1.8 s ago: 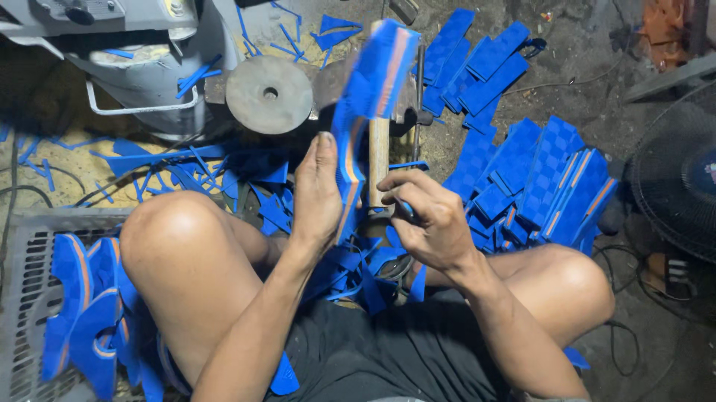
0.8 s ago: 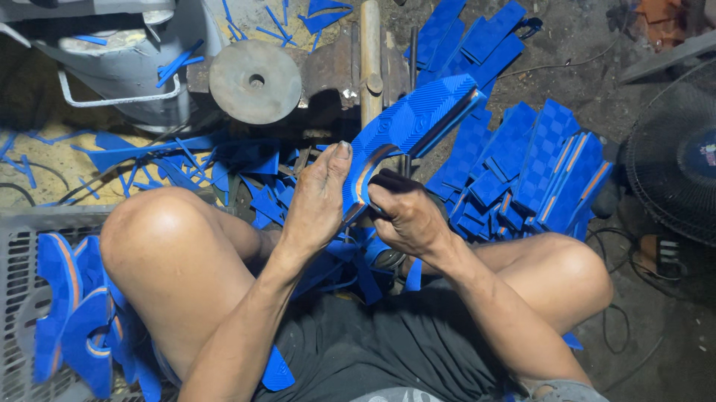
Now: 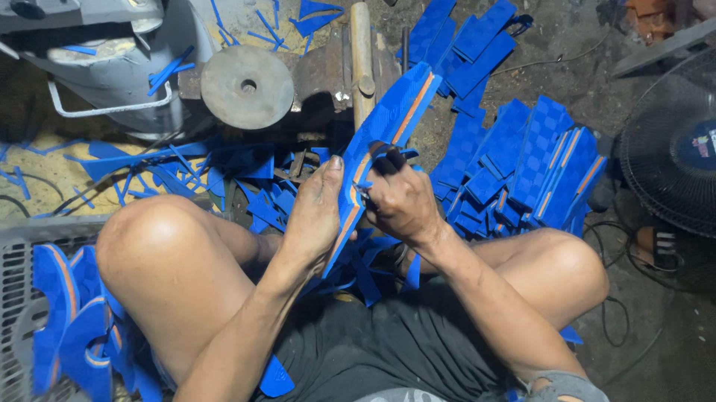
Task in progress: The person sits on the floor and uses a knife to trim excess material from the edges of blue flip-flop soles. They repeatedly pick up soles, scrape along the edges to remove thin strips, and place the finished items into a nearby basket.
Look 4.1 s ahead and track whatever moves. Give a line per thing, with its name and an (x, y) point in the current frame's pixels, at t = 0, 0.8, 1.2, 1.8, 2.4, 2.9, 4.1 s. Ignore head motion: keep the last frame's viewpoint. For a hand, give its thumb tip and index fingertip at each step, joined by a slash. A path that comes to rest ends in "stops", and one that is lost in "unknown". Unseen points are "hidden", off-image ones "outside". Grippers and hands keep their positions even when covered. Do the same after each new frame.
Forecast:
blue notched sole with orange stripe: (367, 156) (353, 151) (347, 176) (354, 198) (358, 214) (365, 237) (266, 100)
small knife with blue handle: (367, 197) (385, 178) (388, 182) (377, 178) (376, 183) (413, 110) (342, 209)
left hand: (333, 162)/(358, 176) (334, 146)/(337, 144) (335, 144)/(341, 149) (335, 149)/(353, 141) (341, 160)/(357, 147) (359, 176)/(374, 167) (250, 123)/(281, 135)
right hand: (372, 199)/(370, 172) (360, 189)/(359, 182) (360, 192)/(355, 189) (374, 183)/(382, 171) (389, 173)/(392, 163) (393, 129)/(406, 131) (350, 219)/(340, 194)

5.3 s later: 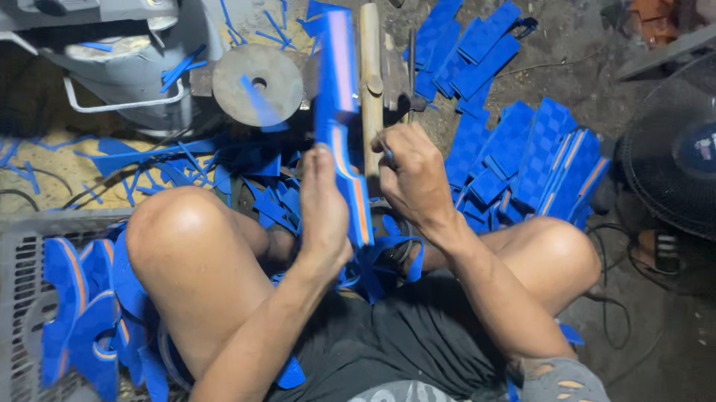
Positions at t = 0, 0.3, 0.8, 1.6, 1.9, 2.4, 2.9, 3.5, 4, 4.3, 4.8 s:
blue notched sole with orange stripe: (337, 128) (316, 146) (373, 175) (376, 183) (379, 191) (386, 207) (290, 133) (113, 322) stops
small knife with blue handle: (387, 154) (380, 171) (417, 157) (397, 172) (403, 171) (401, 167) (389, 163) (369, 191) (444, 156) (458, 175) (588, 178)
left hand: (318, 150)/(339, 151) (298, 144)/(318, 145) (363, 161)/(360, 138) (365, 168)/(369, 170) (371, 176)/(374, 179) (374, 191)/(375, 197) (276, 175)/(298, 149) (86, 328)/(26, 327) (321, 314)/(309, 290) (365, 276)/(351, 259) (459, 184)/(453, 186)
right hand: (389, 162)/(379, 146) (354, 202)/(353, 148) (391, 157)/(381, 151) (396, 176)/(403, 159) (383, 183)/(388, 170) (402, 174)/(398, 157) (398, 151)/(392, 152) (362, 207)/(374, 200) (435, 161)/(440, 171) (461, 181)/(457, 176) (586, 182)/(569, 177)

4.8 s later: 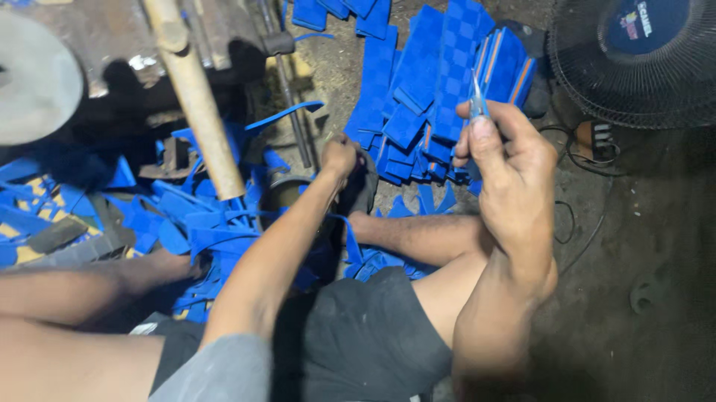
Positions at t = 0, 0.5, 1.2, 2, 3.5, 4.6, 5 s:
small knife with blue handle: (479, 109) (492, 129) (480, 112) (511, 103) (243, 131) (143, 216) (151, 220)
blue layered sole with rectangular checkered sheets: (459, 61) (459, 61) (459, 61) (459, 61) (148, 73) (53, 92) (64, 91)
left hand: (364, 132)/(360, 134) (369, 46)/(356, 52) (387, 57)/(385, 56) (365, 65)/(331, 29) (92, 68)/(164, 68) outside/(41, 92) outside/(44, 92)
right hand: (475, 118)/(460, 112) (493, 140)/(485, 132) (476, 126)/(466, 121) (483, 97)/(486, 110) (206, 142)/(228, 152) (178, 204)/(108, 183) (171, 193)/(120, 170)

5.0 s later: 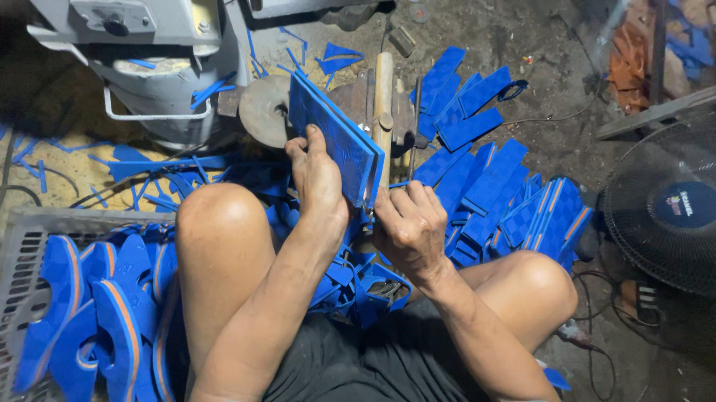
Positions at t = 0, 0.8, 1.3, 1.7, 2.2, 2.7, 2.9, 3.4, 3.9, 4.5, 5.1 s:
small knife with blue handle: (368, 219) (373, 223) (395, 213) (412, 205) (433, 194) hidden hidden hidden (399, 212) (401, 201) (401, 178)
blue layered sole with rectangular checkered sheets: (336, 140) (349, 143) (360, 139) (362, 132) (375, 148) (379, 160) (379, 161) (393, 183) (385, 203) (385, 201) (381, 198)
left hand: (308, 126)/(316, 136) (321, 130)/(328, 135) (329, 128)/(334, 130) (324, 125)/(347, 136) (336, 144)/(358, 149) (341, 154)/(360, 164) (341, 151)/(358, 165) (357, 171)/(378, 179) (366, 181)/(380, 194) (366, 182)/(380, 199) (363, 187)/(376, 200)
right hand: (382, 208)/(376, 186) (373, 232)/(379, 212) (375, 229)/(380, 216) (373, 217)/(372, 205) (377, 204)/(380, 200) (380, 196)/(382, 185) (380, 191)/(386, 189) (393, 188)/(401, 179) (389, 216)/(405, 208) (405, 203)/(409, 198) (406, 180)/(394, 163)

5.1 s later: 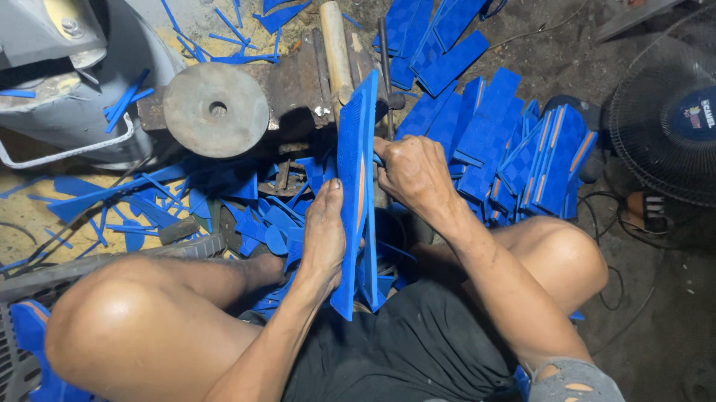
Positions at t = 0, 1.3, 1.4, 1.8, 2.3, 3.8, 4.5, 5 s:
small knife with blue handle: (378, 160) hidden hidden hidden hidden (355, 216) (347, 223) (354, 220)
blue layered sole with rectangular checkered sheets: (357, 195) (359, 218) (359, 218) (357, 231) (361, 242) (290, 139) (300, 146) (308, 150)
left hand: (335, 181)/(354, 189) (332, 169)/(357, 186) (332, 174)/(357, 189) (340, 181)/(367, 203) (351, 197)/(379, 212) (243, 118)/(284, 113) (253, 128)/(302, 123) (268, 134)/(300, 129)
right hand: (384, 161)/(366, 143) (375, 177)/(386, 178) (374, 174)/(389, 177) (386, 201)/(378, 188) (384, 210)/(390, 199) (358, 210)/(348, 175) (349, 198)/(342, 177) (361, 188)/(363, 185)

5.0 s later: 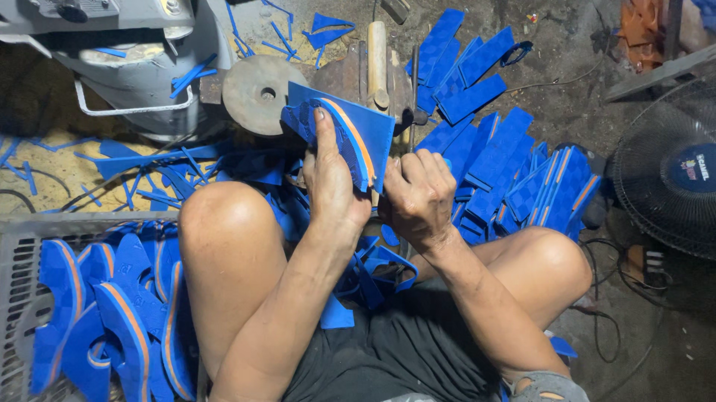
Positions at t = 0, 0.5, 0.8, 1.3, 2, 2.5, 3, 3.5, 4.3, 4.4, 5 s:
small knife with blue handle: (377, 198) (386, 206) (388, 203) (391, 199) (395, 193) (404, 181) (407, 166) hidden hidden hidden hidden
blue layered sole with rectangular checkered sheets: (345, 136) (344, 128) (361, 126) (388, 152) (376, 177) (382, 192) (380, 196) (381, 208) (388, 225) (388, 225) (390, 214)
left hand: (315, 115)/(340, 118) (320, 116)/(337, 109) (340, 122)/(361, 128) (375, 152)/(392, 158) (358, 166)/(376, 176) (366, 176)/(381, 180) (363, 182)/(379, 191) (361, 165)/(387, 192) (378, 168)/(392, 178) (380, 168)/(391, 175) (394, 177)/(399, 181)
right hand: (388, 170)/(391, 167) (387, 195)/(389, 184) (381, 183)/(396, 179) (395, 165)/(401, 151) (391, 197)/(395, 182) (405, 184)/(399, 172) (404, 165)/(400, 157) (391, 158)/(407, 157) (401, 160)/(413, 163) (399, 157)/(412, 158) (415, 175)/(415, 166)

